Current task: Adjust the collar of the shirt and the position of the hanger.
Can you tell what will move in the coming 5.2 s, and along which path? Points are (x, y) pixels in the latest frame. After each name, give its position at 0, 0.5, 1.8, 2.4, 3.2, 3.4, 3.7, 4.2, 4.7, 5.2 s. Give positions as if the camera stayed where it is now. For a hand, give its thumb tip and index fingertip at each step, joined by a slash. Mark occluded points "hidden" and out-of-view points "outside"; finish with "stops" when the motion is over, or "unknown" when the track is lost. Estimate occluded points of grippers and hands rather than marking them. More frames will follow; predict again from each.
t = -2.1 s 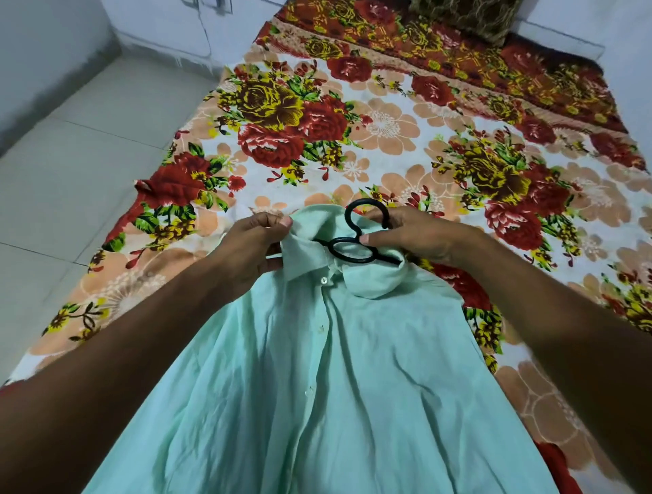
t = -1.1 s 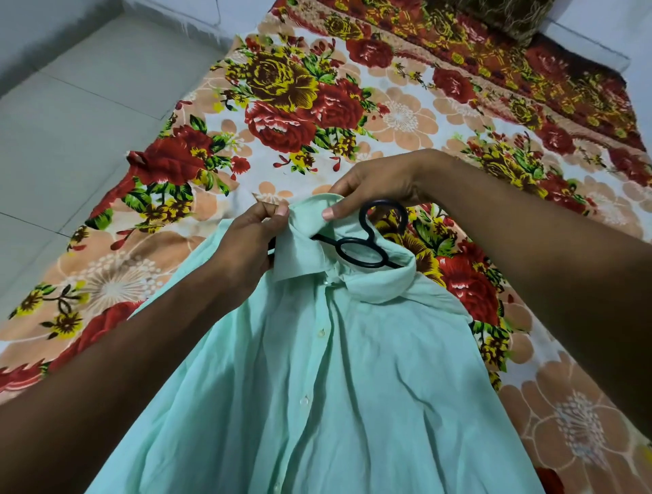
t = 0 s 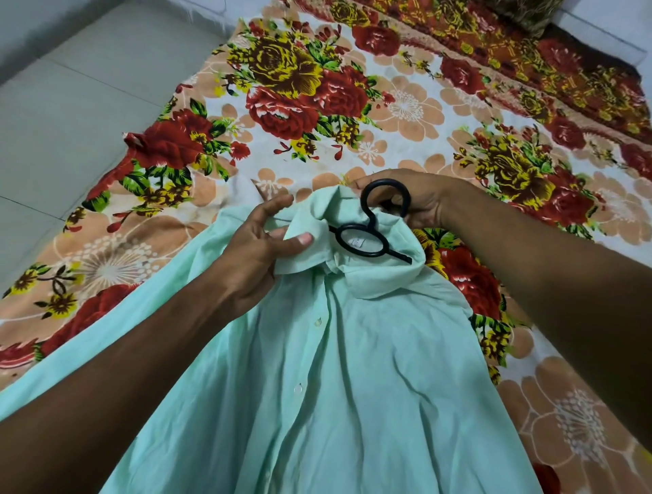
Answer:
mint green shirt: (321, 367) (317, 370) (305, 380) (306, 383) (298, 390) (300, 392) (320, 413) hidden hidden hidden
black plastic hanger: (364, 237) (366, 238) (369, 245) (363, 242) (364, 244) (369, 242) (428, 214) hidden hidden hidden
left hand: (308, 240)/(298, 199) (301, 241)/(304, 225) (362, 253)/(371, 225) (350, 224)/(348, 219) (300, 248)/(308, 225) (304, 241)/(298, 227) (330, 203)/(318, 190) unknown
right hand: (356, 206)/(354, 204) (348, 194)/(330, 196) (402, 237)/(403, 243) (410, 260)/(409, 258) (401, 256)/(403, 258) (407, 258)/(410, 266) (468, 256)/(470, 247) unknown

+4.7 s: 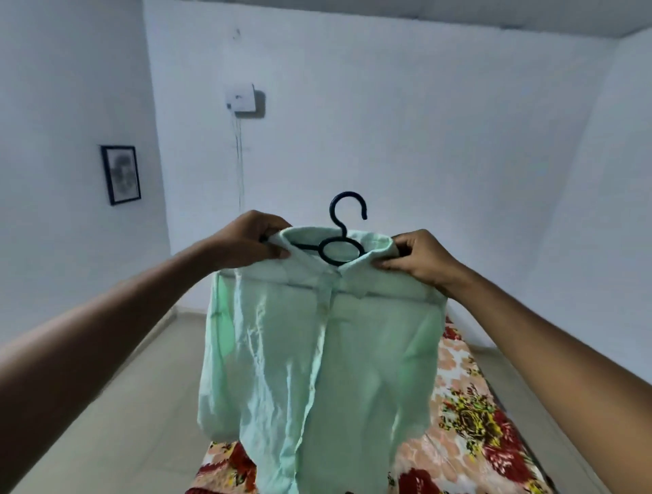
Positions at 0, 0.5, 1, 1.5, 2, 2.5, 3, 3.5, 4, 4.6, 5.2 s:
mint green shirt: (324, 367) (353, 393) (381, 461) (401, 442) (413, 428) (436, 421) (445, 424) (412, 398) (418, 383) (418, 386) (444, 395)
black plastic hanger: (341, 247) (387, 230) (419, 261) (442, 208) (464, 202) (471, 211) (450, 226) (434, 200) (422, 179) (439, 196) (448, 199)
left hand: (285, 255)/(288, 246) (321, 239)/(303, 235) (338, 276)/(313, 262) (261, 249)/(264, 233) (273, 242)/(265, 239) (285, 256)/(299, 244) (440, 191)/(432, 187) (431, 156)/(421, 157) (414, 134)/(408, 138) (436, 154)/(429, 152) (377, 250)/(368, 224)
right hand: (377, 267)/(375, 257) (433, 213)/(417, 180) (426, 179)/(423, 184) (443, 114)/(440, 116) (467, 110)/(464, 111) (469, 126)/(467, 124) (442, 144)/(446, 146) (505, 251)/(526, 252) (538, 234)/(547, 242) (496, 231)/(479, 199) (496, 224)/(496, 207)

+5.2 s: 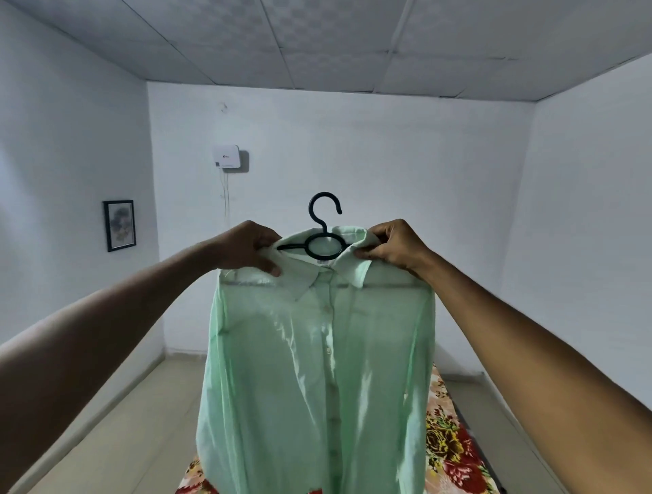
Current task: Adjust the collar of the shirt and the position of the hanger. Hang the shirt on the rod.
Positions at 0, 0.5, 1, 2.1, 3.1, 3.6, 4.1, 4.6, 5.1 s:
mint green shirt: (324, 367) (271, 404) outside hidden hidden hidden hidden hidden hidden
black plastic hanger: (325, 242) (260, 269) outside hidden hidden hidden hidden hidden hidden
left hand: (280, 275)/(278, 259) (210, 287)/(198, 281) unknown
right hand: (356, 256)/(358, 246) (311, 284)/(307, 271) outside unknown

